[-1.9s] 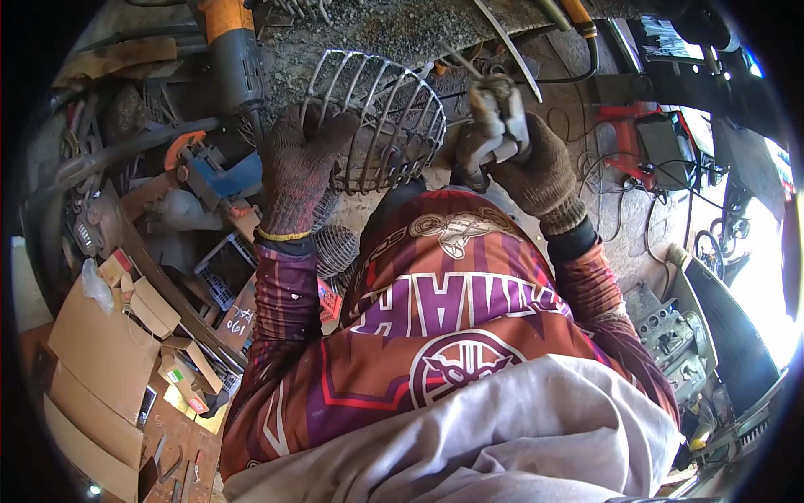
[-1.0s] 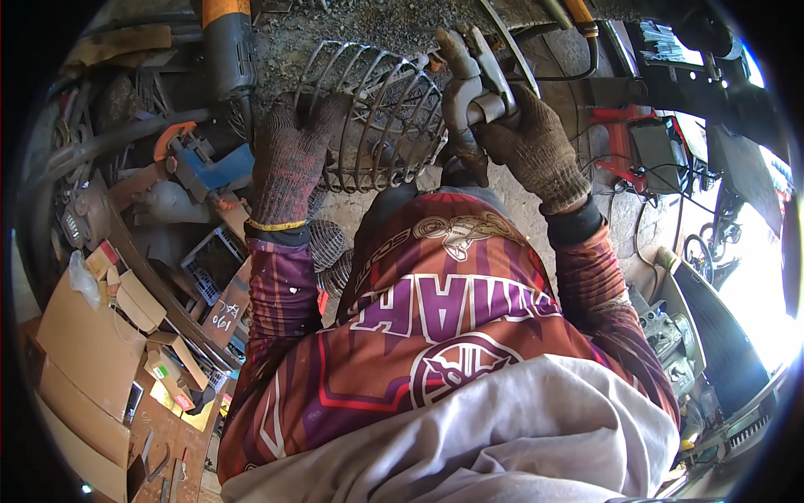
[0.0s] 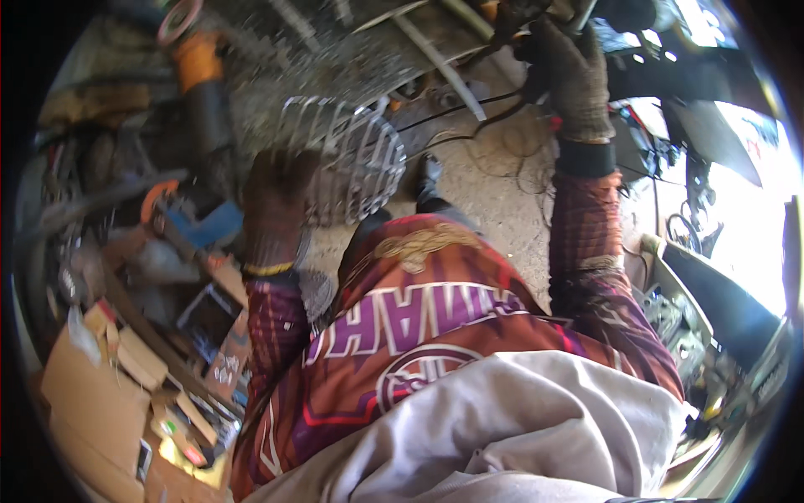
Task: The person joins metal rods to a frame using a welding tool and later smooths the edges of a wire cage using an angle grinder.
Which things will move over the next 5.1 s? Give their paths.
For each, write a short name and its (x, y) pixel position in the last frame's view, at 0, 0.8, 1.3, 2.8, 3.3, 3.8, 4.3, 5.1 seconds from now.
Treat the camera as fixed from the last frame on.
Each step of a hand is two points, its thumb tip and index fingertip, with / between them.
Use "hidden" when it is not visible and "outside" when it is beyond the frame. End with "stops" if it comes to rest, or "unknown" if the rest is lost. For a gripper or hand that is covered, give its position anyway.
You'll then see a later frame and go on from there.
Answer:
T-shaped metal chipping hammer: (427, 50) (427, 50) (427, 50) (392, 126) (409, 116) (400, 111) (398, 118) (381, 127)
left hand: (312, 157)/(291, 162) (302, 168)/(290, 168) (308, 163)/(289, 163) (324, 169)/(310, 182) (318, 176)/(314, 176) (316, 172)/(312, 175) (323, 172)/(313, 180) (323, 171)/(314, 180)
right hand: (548, 23)/(547, 6) (616, 38)/(623, 45) (494, 41)/(505, 41) (422, 159)/(412, 156) (430, 155)/(414, 153) (423, 156)/(415, 161) (423, 155)/(410, 157) (408, 163)/(407, 164)

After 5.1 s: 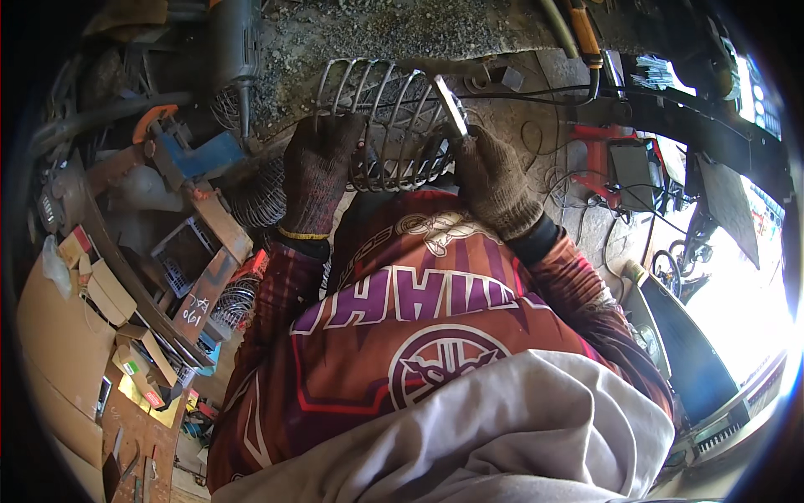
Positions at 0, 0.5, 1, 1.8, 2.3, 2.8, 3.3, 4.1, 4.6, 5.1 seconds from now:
welding electrode holder: hidden hidden hidden hidden hidden hidden hidden (644, 87) (516, 77) (518, 79)
T-shaped metal chipping hammer: (446, 98) (436, 91) (462, 90) (468, 106) (516, 6) stops
left hand: (357, 122)/(343, 129) (350, 121)/(339, 132) (341, 122)/(342, 130) (346, 130)/(347, 118) (355, 120)/(343, 120) (326, 125)/(325, 130) (333, 130)/(324, 130) (350, 118)/(328, 128) (349, 131)/(357, 120) (348, 137)/(355, 118)
right hand: (458, 143)/(451, 141) (450, 146)/(450, 139) (475, 142)/(471, 143) (468, 147)/(462, 144) (516, 18)/outside (675, 95)/(683, 108) (659, 81)/(672, 86) (625, 130)/(618, 112) (519, 159)/(531, 113) (530, 150)/(556, 91)

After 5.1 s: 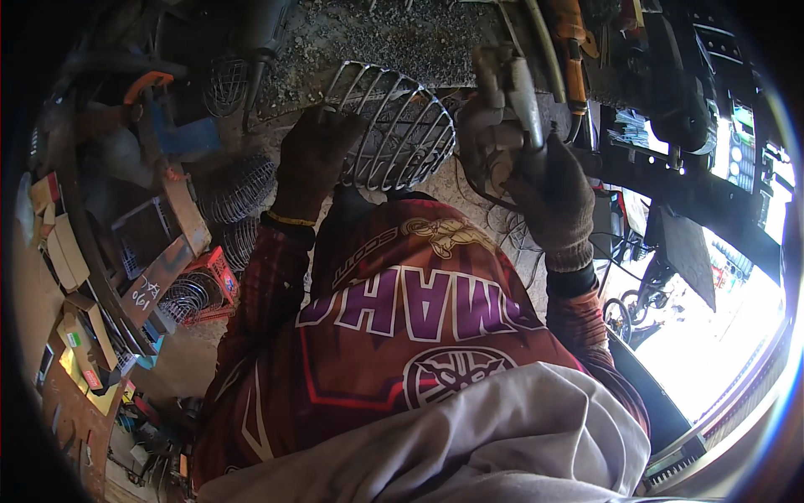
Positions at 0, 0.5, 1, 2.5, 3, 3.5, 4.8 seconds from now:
welding electrode holder: (513, 113) (479, 126) (466, 132) (472, 131) (477, 125) (476, 117) hidden
right hand: (512, 178)/(544, 128) (486, 177)/(512, 123) (467, 172)/(485, 134) (472, 173)/(494, 134) (470, 164)/(493, 125) (481, 154)/(503, 118) (492, 158)/(495, 137)

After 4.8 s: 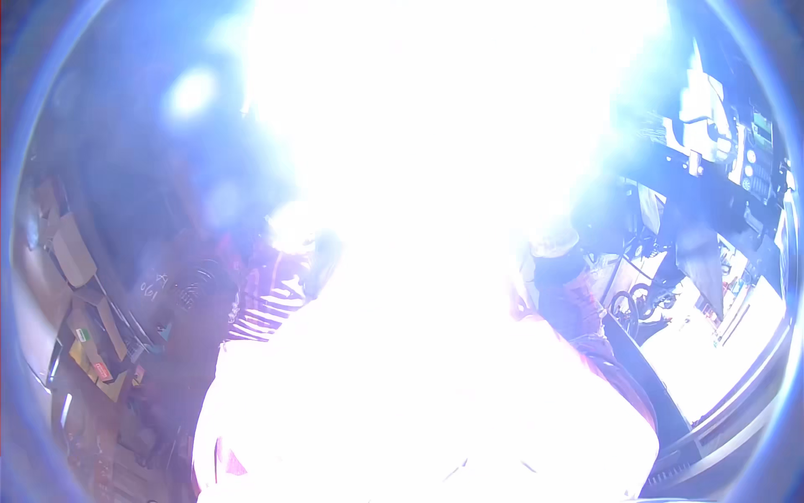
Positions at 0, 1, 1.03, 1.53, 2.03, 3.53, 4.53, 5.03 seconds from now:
left hand: (345, 137)/(351, 116) (345, 136)/(360, 117) (346, 137)/(360, 118) (353, 131)/(358, 117) (355, 133)/(354, 118) (359, 130)/(365, 118) (357, 125)/(341, 116) (363, 124)/(349, 124)
right hand: (504, 157)/(508, 134) (483, 172)/(490, 150) (484, 171)/(491, 150) (482, 167)/(493, 140) (479, 170)/(491, 139) (480, 174)/(491, 136) (471, 164)/(474, 149) (476, 168)/(490, 135)

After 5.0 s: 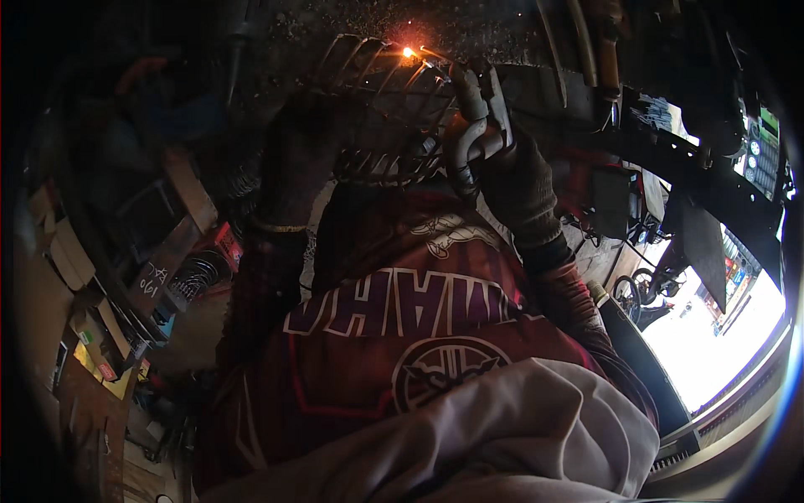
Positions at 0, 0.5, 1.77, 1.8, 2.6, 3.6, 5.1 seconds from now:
left hand: (350, 112)/(336, 112) (355, 111)/(343, 110) (345, 105)/(338, 107) (343, 105)/(339, 107) (336, 123)/(328, 114) (350, 112)/(328, 104) (358, 131)/(327, 124)
right hand: (474, 155)/(489, 120) (474, 152)/(476, 132) (488, 149)/(488, 129) (483, 152)/(488, 127) (478, 155)/(484, 130) (479, 157)/(494, 122) (477, 159)/(472, 142)

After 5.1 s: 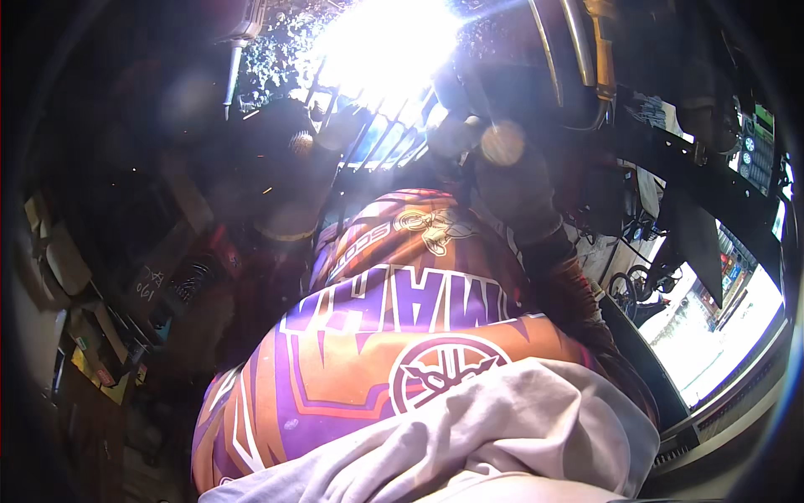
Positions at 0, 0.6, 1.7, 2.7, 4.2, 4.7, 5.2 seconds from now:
curved wire cage: (378, 111) (377, 101) (378, 106) (378, 102) (343, 85) (363, 81) (354, 81)
welding electrode holder: (471, 111) (470, 111) (461, 110) (460, 113) (682, 178) (674, 172) (675, 175)
left hand: (357, 131)/(326, 124) (354, 115)/(336, 111) (346, 113)/(323, 107) (338, 102)/(324, 113) (227, 93)/(234, 104) (209, 92)/(216, 105) (270, 113)/(234, 81)
right hand: (475, 159)/(469, 142) (468, 155)/(476, 128) (468, 152)/(468, 132) (462, 155)/(479, 114) (668, 184)/(663, 168) (646, 172)/(650, 164) (663, 179)/(658, 166)

